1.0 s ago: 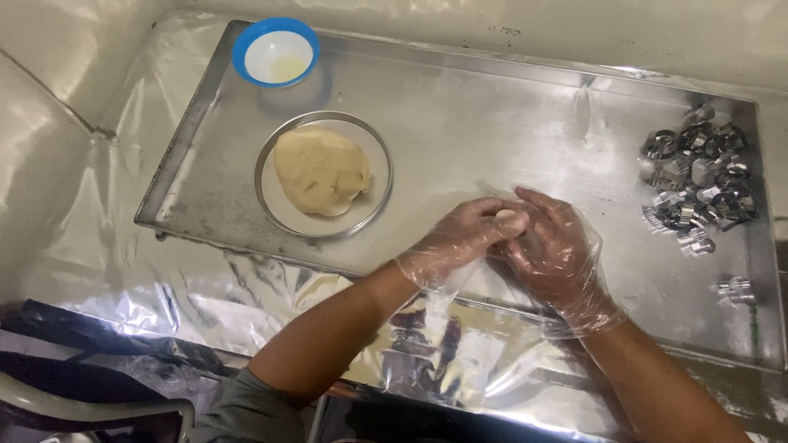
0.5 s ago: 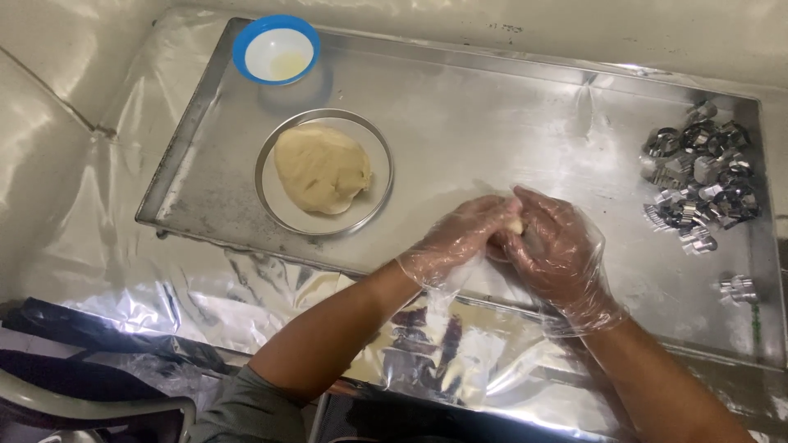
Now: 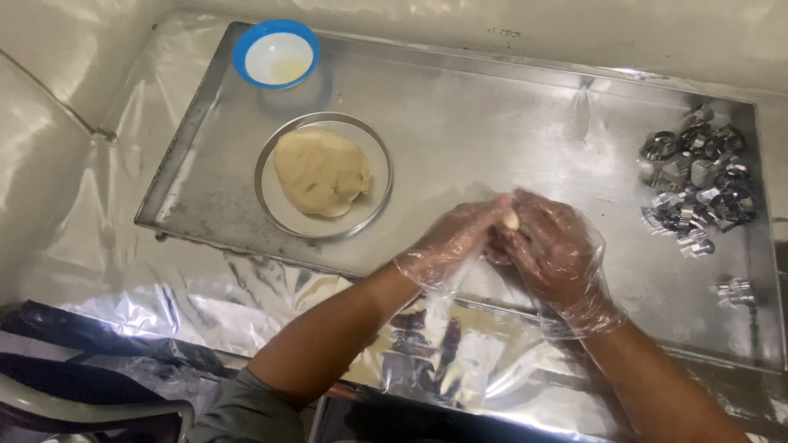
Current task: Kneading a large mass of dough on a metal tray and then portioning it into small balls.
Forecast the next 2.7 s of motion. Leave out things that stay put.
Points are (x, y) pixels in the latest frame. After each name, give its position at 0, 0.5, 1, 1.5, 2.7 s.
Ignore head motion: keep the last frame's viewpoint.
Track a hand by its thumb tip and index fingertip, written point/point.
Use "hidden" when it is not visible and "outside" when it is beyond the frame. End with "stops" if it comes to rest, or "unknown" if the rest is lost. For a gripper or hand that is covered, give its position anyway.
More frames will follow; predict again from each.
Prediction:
small dough ball: (510, 220) (506, 219) (517, 205) (511, 200) (505, 210)
left hand: (505, 198)/(515, 218) (501, 199)/(508, 217) (505, 201)/(513, 191) (519, 203)/(523, 188) (495, 197)/(518, 210)
right hand: (506, 227)/(515, 200) (507, 227)/(516, 212) (525, 212)/(534, 194) (501, 243)/(523, 187) (515, 218)/(526, 196)

